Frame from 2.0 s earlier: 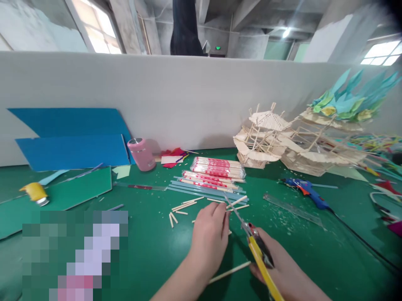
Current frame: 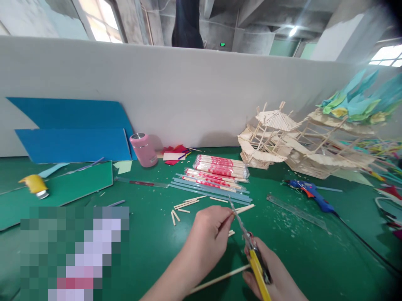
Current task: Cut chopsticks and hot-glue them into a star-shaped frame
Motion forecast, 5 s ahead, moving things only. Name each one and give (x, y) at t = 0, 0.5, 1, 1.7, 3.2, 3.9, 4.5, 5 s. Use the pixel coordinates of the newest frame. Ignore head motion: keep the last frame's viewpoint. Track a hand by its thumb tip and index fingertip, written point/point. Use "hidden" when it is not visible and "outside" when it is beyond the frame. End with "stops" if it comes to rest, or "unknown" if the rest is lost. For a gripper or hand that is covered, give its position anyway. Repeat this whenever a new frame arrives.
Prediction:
short chopstick piece: (242, 209) (251, 217) (248, 214) (245, 212) (240, 207) (240, 209) stops
left hand: (231, 215)/(233, 235) (238, 223)/(243, 244) (236, 220)/(244, 236) (234, 219)/(238, 238) (230, 215)/(234, 231) (231, 215)/(230, 236) (230, 215)/(234, 232) (233, 217)/(234, 232)
right hand: (239, 270)/(245, 257) (248, 274)/(250, 257) (247, 273)/(249, 252) (247, 271)/(250, 256) (242, 265)/(245, 252) (238, 268)/(243, 254) stops

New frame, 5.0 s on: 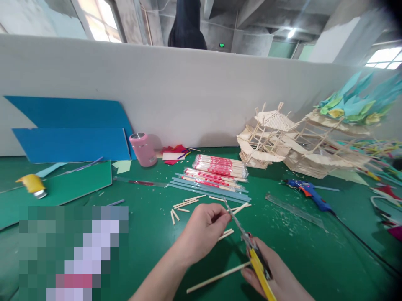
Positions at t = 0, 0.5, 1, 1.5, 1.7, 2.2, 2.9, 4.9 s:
red and yellow handled scissors: (251, 247) (274, 248) (301, 250) (301, 250) (301, 250) (301, 250) (301, 250) (299, 254)
short chopstick piece: (238, 209) (236, 206) (236, 222) (226, 213) (226, 213) (224, 213) (234, 230) (217, 201)
left hand: (232, 215)/(233, 229) (228, 211)/(230, 225) (229, 224)/(231, 234) (219, 220)/(222, 226) (218, 218)/(221, 224) (215, 217)/(218, 223) (231, 228)/(231, 246) (218, 203)/(219, 214)

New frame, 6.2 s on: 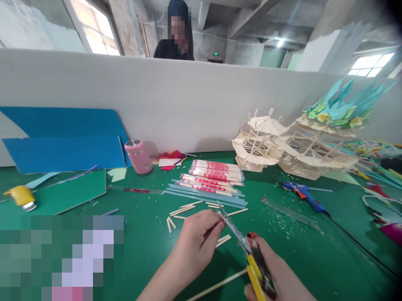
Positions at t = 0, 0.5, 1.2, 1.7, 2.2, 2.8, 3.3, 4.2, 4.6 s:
red and yellow handled scissors: (252, 257) (250, 261) (309, 253) stops
short chopstick piece: (223, 219) (225, 223) (216, 206) stops
left hand: (223, 221)/(227, 237) (226, 225)/(228, 241) (214, 211)/(220, 207) (212, 234)/(214, 241) (214, 249)/(211, 248) (210, 248)/(208, 250) (211, 247)/(208, 251) (220, 282)/(221, 290) (214, 280)/(214, 282)
right hand: (239, 277)/(241, 246) (235, 282)/(241, 268) (310, 264)/(308, 250) (225, 281)/(224, 281) (232, 263)/(223, 261) (215, 248)/(217, 253) (312, 297)/outside (250, 251)/(255, 260) (287, 296)/(274, 281)

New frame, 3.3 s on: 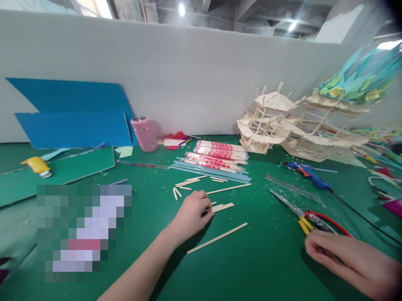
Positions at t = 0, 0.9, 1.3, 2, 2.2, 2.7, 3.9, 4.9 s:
long wooden chopstick: (217, 238) (217, 238) (217, 238) (217, 238) (217, 238) (217, 238) (216, 230) (210, 219)
medium chopstick piece: (222, 207) (222, 207) (222, 207) (222, 207) (222, 207) (222, 207) (220, 225) (218, 221)
left hand: (214, 211)/(211, 215) (222, 239)/(223, 246) (216, 236)/(217, 238) (211, 231)/(211, 240) (210, 232)/(209, 239) (204, 219)/(210, 223) (212, 229)/(209, 237) (219, 260)/(222, 262)
right hand: (309, 249)/(314, 256) (251, 216)/(255, 224) (285, 248)/(273, 238) (227, 208)/(224, 212) (230, 209)/(229, 214) (257, 213)/(243, 200) (230, 226)/(233, 229) (227, 219)/(229, 226)

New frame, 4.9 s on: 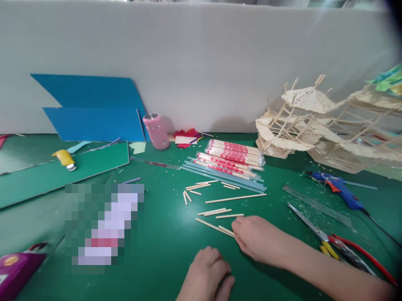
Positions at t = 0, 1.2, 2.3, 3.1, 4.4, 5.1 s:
long wooden chopstick: (220, 229) (228, 181) (226, 178) (228, 182) (218, 176) (236, 188)
medium chopstick piece: (229, 232) (231, 198) (228, 196) (230, 203) (235, 215) (249, 166)
left hand: (228, 278)/(231, 279) (235, 181)/(240, 181) (232, 179)/(237, 180) (236, 183)/(240, 185) (225, 177)/(227, 177) (246, 190)/(250, 195)
right hand: (238, 233)/(240, 239) (226, 199)/(224, 206) (223, 195)/(221, 202) (225, 201)/(224, 208) (246, 219)/(242, 223) (246, 169)/(244, 175)

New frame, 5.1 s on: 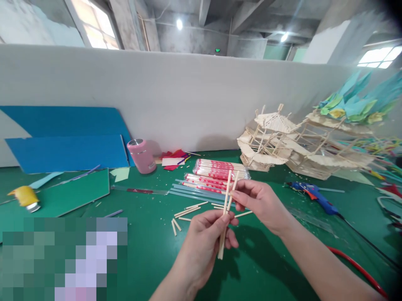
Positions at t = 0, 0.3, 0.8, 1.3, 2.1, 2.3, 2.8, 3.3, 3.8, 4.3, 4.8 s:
medium chopstick piece: (233, 191) (231, 193) (230, 192) (229, 192) (229, 191) (229, 192) (228, 191) (225, 191) stops
right hand: (231, 192)/(230, 198) (230, 194)/(226, 197) (229, 195)/(227, 197) (229, 195)/(227, 198) (228, 195)/(226, 198) (228, 196)/(226, 198) (227, 195)/(225, 198) (224, 194)/(222, 195) (224, 194)/(224, 200) stops

